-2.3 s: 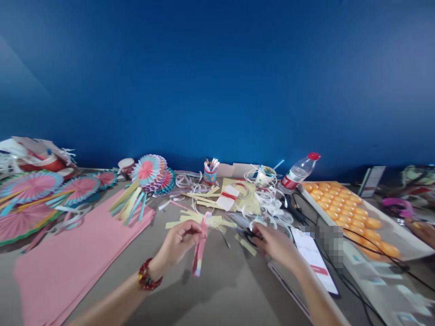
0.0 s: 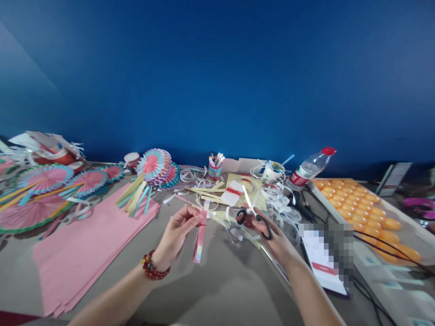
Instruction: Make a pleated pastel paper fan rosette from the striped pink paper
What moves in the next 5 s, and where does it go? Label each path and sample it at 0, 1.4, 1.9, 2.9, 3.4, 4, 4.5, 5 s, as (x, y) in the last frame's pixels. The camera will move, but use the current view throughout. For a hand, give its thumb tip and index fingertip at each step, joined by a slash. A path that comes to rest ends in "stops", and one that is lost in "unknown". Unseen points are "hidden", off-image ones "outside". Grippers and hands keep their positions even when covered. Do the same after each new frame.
pleated striped pink paper fan: (201, 232) (203, 240) (203, 245) (206, 245) (206, 243) (207, 247) (205, 249) (213, 253)
black-handled scissors: (251, 216) (231, 252) (233, 262) (226, 258) (227, 256) (227, 256) (228, 256) (239, 250)
left hand: (200, 216)/(199, 218) (205, 224)/(203, 226) (210, 227)/(206, 230) (214, 229)/(210, 232) (216, 229)/(210, 231) (217, 230)/(211, 233) (217, 230)/(214, 234) (211, 222)/(207, 225)
right hand: (254, 219)/(248, 208) (230, 265)/(223, 246) (228, 277)/(220, 259) (223, 271)/(220, 262) (220, 264)/(221, 259) (221, 268)/(223, 261) (220, 265)/(222, 260) (228, 261)/(234, 243)

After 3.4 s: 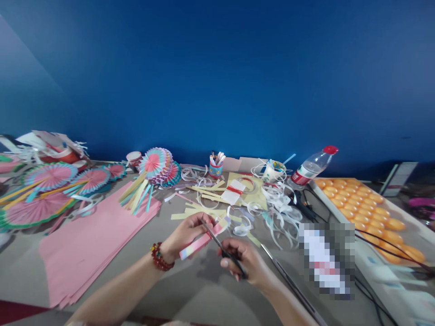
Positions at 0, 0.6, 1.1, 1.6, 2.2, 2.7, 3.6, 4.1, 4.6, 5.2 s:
pleated striped pink paper fan: (205, 239) (205, 243) (204, 245) (212, 249) (212, 249) (212, 249) (212, 249) (198, 239) (196, 242) (194, 247)
black-handled scissors: (226, 254) (226, 254) (227, 253) (239, 247) (243, 272) (247, 265) (244, 263) (243, 256) (245, 255) (238, 248)
left hand: (215, 226)/(210, 229) (216, 228)/(211, 231) (217, 228)/(214, 232) (210, 219)/(207, 223) (235, 169)/(234, 170) (233, 180)/(234, 183) (230, 178)/(231, 182) (191, 230)/(189, 227) (194, 230)/(188, 231) (189, 232)/(186, 234)
right hand: (219, 261)/(220, 257) (220, 264)/(222, 258) (219, 262)/(221, 258) (227, 258)/(233, 241) (246, 291)/(247, 271) (254, 284)/(250, 263) (248, 275)/(251, 261) (248, 272)/(249, 253) (247, 265)/(248, 248) (237, 254)/(234, 251)

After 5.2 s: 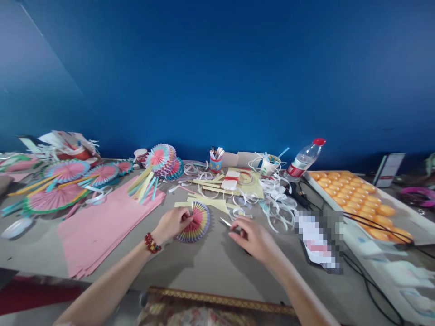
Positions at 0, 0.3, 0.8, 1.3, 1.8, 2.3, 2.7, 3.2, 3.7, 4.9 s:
black-handled scissors: (236, 230) (248, 234) stops
left hand: (191, 217)/(189, 219) (191, 219)/(192, 217) (193, 220)/(198, 218) (199, 224)/(203, 221) (199, 225)/(205, 219) (201, 230)/(206, 223) (203, 231)/(205, 225) (203, 232)/(205, 227) (202, 232)/(204, 226) (200, 230)/(201, 225)
right hand: (234, 233)/(233, 231) (207, 233)/(201, 226) (209, 232)/(206, 229) (215, 229)/(212, 228) (211, 229)/(211, 230) (213, 229)/(213, 231) (209, 232)/(209, 231) (208, 230)/(208, 229) (207, 227)/(207, 228) (205, 225)/(206, 228)

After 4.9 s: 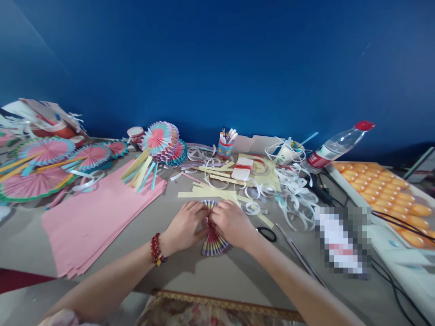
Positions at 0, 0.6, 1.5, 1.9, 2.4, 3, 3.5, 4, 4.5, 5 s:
pleated striped pink paper fan: (213, 228) (214, 229) (216, 228) (218, 228) (217, 229) (217, 228) (220, 229) stops
left hand: (209, 226)/(209, 221) (209, 227)/(208, 222) (212, 227)/(213, 218) (212, 227)/(214, 218) (206, 223)/(212, 218) (210, 228)/(218, 218) (202, 211)/(208, 212) (215, 244)/(221, 208) (219, 255)/(231, 222) (219, 258)/(232, 225)
right hand: (214, 221)/(214, 223) (212, 217)/(214, 220) (219, 220)/(220, 222) (223, 218)/(225, 222) (218, 227)/(215, 218) (238, 228)/(229, 217) (236, 223)/(234, 224) (270, 206)/(270, 198) (291, 202)/(297, 192) (319, 202)/(328, 194)

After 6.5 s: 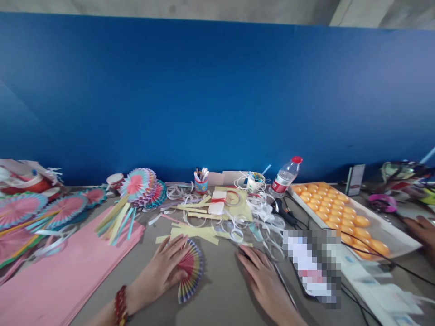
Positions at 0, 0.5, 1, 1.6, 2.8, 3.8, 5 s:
pleated striped pink paper fan: (188, 267) (188, 267) (188, 267) (188, 267) (188, 267) (190, 265) (196, 254)
thin white tape roll: (196, 218) (201, 217) (205, 215) (223, 235) (225, 244) (212, 247) (223, 257)
left hand: (185, 269)/(193, 245) (195, 226)/(198, 228) (197, 210)/(198, 216) (219, 226)/(217, 234) (218, 241)/(224, 241) (179, 258)/(176, 264) (191, 247)/(196, 249)
right hand: (251, 270)/(236, 254) (249, 275)/(239, 268) (242, 275)/(232, 271) (232, 241)/(230, 232) (238, 252)/(231, 248) (215, 256)/(212, 256) (224, 266)/(218, 265)

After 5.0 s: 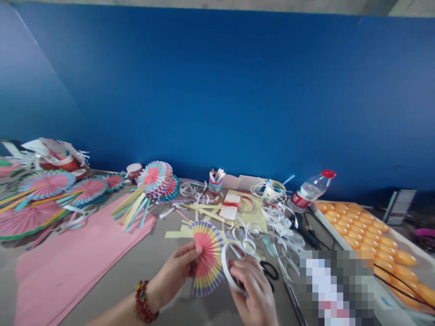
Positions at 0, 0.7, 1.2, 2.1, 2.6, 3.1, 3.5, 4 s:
pleated striped pink paper fan: (207, 257) (216, 261) (214, 274) (202, 269) (207, 264) (203, 269) (200, 273) (195, 269)
thin white tape roll: (235, 266) (253, 300) (243, 276) (237, 274) (231, 252) (229, 253) (226, 254) (223, 257)
left hand: (202, 249)/(206, 252) (210, 254)/(217, 250) (213, 269)/(219, 267) (210, 261)/(215, 271) (208, 259)/(214, 259) unknown
right hand: (236, 277)/(230, 275) (249, 282)/(238, 260) (237, 256)/(255, 278) (247, 275)/(246, 278) (236, 280)/(231, 280) (231, 280)/(223, 280) (226, 284)/(218, 282) (223, 284)/(216, 285)

